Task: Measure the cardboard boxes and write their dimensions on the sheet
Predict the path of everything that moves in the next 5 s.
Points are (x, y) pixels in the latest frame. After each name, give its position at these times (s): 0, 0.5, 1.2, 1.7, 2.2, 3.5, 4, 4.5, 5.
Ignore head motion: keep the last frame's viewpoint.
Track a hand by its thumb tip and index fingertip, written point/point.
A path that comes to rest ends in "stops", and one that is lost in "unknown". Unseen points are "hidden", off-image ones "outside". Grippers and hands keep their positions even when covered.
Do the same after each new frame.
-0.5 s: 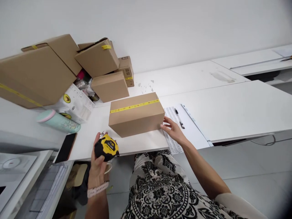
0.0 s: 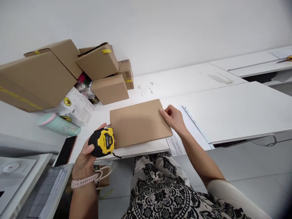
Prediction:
yellow and black tape measure: (102, 142) (117, 123) (121, 112) (120, 115) stops
cardboard box with yellow tape stripe: (140, 123) (136, 118) stops
black and clear pen: (177, 117) (177, 117) (202, 108) (200, 104) (193, 101) stops
left hand: (96, 143)/(104, 126) (127, 130)/(111, 107) (137, 116)/(126, 104) (185, 132)/(181, 123) stops
right hand: (159, 110)/(165, 115) (181, 111)/(183, 114) (187, 107)/(186, 109) (180, 112)/(182, 114) (180, 114)/(184, 115) stops

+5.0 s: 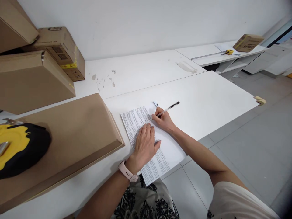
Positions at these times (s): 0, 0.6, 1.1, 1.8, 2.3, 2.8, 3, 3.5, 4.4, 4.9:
black and clear pen: (168, 109) (168, 108) (168, 108) (168, 108) (168, 109) (168, 108) (169, 108) (168, 108) (148, 127) (148, 127)
left hand: (159, 139)/(154, 126) (160, 139)/(153, 127) (160, 139)/(154, 127) (159, 139)/(154, 127) (160, 139)/(153, 126) (160, 139)/(154, 127) (160, 139)/(154, 127) (160, 139)/(153, 127) (160, 139)/(154, 127) (81, 175)/(74, 170)
right hand: (152, 116)/(157, 117) (152, 116)/(157, 117) (152, 115)/(157, 117) (153, 116)/(158, 117) (153, 115)/(158, 117) (153, 115)/(158, 117) (153, 115)/(158, 116) (153, 115)/(158, 116) (159, 114)/(150, 108) (157, 113)/(153, 105)

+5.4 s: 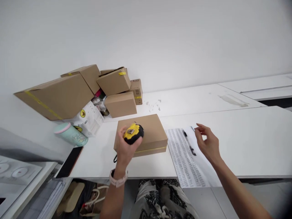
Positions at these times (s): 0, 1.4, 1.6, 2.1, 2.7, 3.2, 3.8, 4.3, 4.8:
yellow and black tape measure: (133, 133) (111, 129) (111, 129) (104, 131) (103, 133) (102, 133) (102, 132) (129, 188) (149, 179)
left hand: (141, 137)/(128, 126) (107, 124)/(110, 125) (107, 123)/(111, 125) (100, 126)/(103, 128) (98, 128)/(102, 130) (98, 127)/(102, 130) (97, 128)/(101, 130) (122, 201)/(136, 163) (146, 183)/(153, 168)
right hand: (194, 130)/(194, 125) (160, 122)/(164, 122) (159, 122)/(160, 120) (158, 123)/(156, 123) (158, 123)/(156, 123) (158, 123)/(155, 122) (158, 123)/(157, 122) (151, 107)/(152, 109) (142, 114)/(144, 116)

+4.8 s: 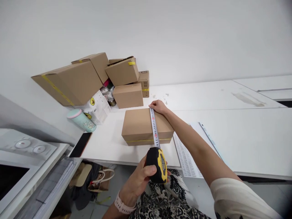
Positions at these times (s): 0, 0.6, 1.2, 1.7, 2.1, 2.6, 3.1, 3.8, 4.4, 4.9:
yellow and black tape measure: (156, 165) (158, 169) (153, 169) (128, 156) (112, 149) (121, 166) (166, 185) (180, 191) (175, 191) (169, 185)
left hand: (155, 168)/(161, 156) (160, 172)/(163, 157) (153, 172)/(158, 158) unknown
right hand: (150, 106)/(151, 109) (149, 107)/(151, 109) (149, 108)/(152, 110) (178, 109)/(173, 113) (175, 132)/(169, 124) (172, 114)/(171, 106) (154, 106)/(154, 111) (153, 110)/(154, 112) (152, 110)/(154, 112) (170, 140)/(168, 145)

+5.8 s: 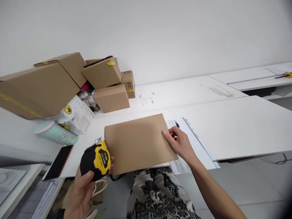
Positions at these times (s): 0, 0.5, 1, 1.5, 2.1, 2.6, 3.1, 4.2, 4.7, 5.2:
yellow and black tape measure: (96, 161) (115, 142) (117, 136) (116, 126) stops
cardboard box with yellow tape stripe: (139, 144) (128, 128) stops
black and clear pen: (177, 125) (177, 125) (194, 120) (195, 114) (193, 109) (189, 112) (187, 112) stops
left hand: (95, 165)/(95, 148) (127, 146)/(106, 125) (130, 136)/(123, 126) (189, 148)/(188, 141) (187, 146)/(185, 138) stops
right hand: (163, 131)/(168, 137) (188, 127)/(190, 131) (186, 124)/(181, 123) (186, 122)/(181, 123) (182, 126)/(185, 128) (183, 128)/(187, 130) stops

